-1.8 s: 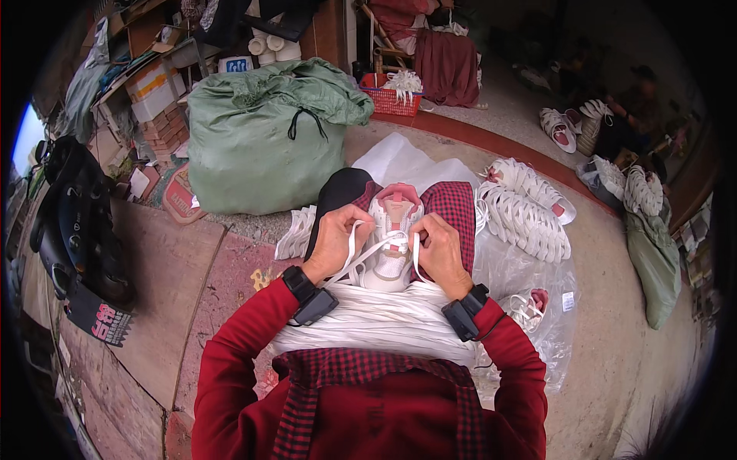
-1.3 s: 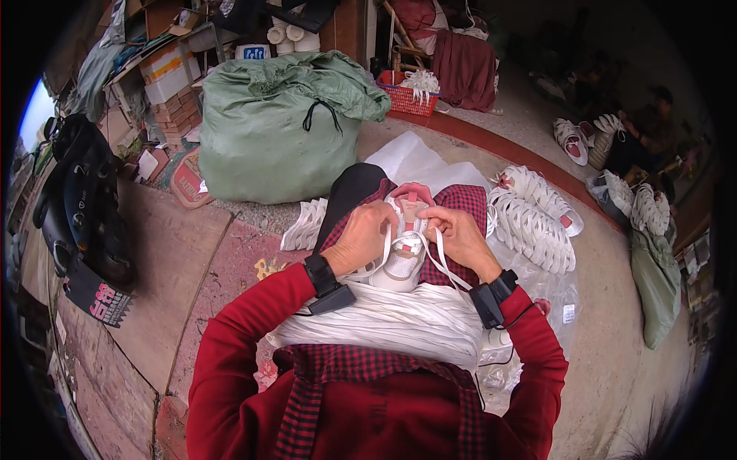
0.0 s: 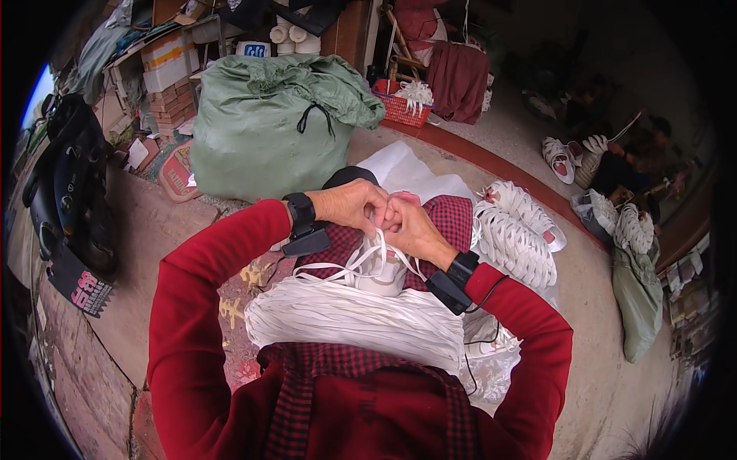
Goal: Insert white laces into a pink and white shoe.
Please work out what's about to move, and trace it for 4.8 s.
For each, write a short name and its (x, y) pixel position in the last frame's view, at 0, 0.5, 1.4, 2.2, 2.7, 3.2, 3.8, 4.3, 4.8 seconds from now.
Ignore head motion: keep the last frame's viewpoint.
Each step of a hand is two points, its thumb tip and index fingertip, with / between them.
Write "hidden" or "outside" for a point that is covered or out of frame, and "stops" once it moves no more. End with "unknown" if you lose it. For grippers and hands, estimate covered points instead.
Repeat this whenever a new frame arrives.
white shoelace: (378, 248) (395, 239) (385, 244) (393, 247) (393, 249) (394, 248) (401, 248) (416, 246) (399, 237)
left hand: (371, 236)/(372, 226) (406, 220)/(409, 220) (380, 228)/(376, 230) (395, 230)/(391, 234) (390, 221)/(389, 177) (400, 237)/(417, 204) (397, 227)/(402, 206) (407, 243)/(412, 240) (372, 210)/(371, 207)
right hand: (379, 234)/(387, 219) (447, 213)/(460, 206) (394, 234)/(400, 202) (397, 209)/(394, 199) (400, 213)/(394, 203) (406, 238)/(416, 227) (426, 247)/(430, 228) (425, 251)/(426, 233) (423, 250)/(424, 236)

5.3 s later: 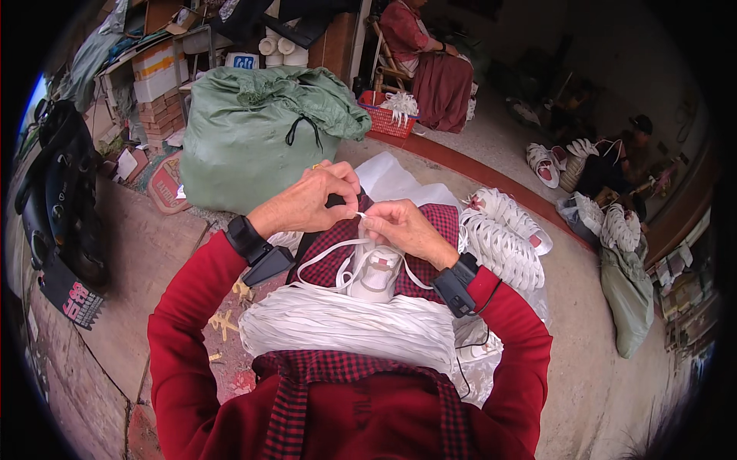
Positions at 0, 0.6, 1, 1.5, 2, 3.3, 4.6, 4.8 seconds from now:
white shoelace: (366, 242) (379, 246) (383, 249) (382, 252) (382, 250) (375, 247) stops
left hand: (341, 214)/(341, 211) (389, 233)/(380, 217) (394, 221)/(396, 220) (400, 221)/(396, 224) (400, 223)/(402, 216) (350, 226)/(342, 222) (352, 271)/(354, 266) (354, 274)/(354, 268)
right hand: (365, 224)/(362, 229) (400, 248)/(396, 240) (399, 245)/(400, 246) (390, 244)/(395, 245) (386, 240)/(401, 224) (396, 247)/(402, 234) (395, 254)/(396, 243) (398, 249)/(397, 243)

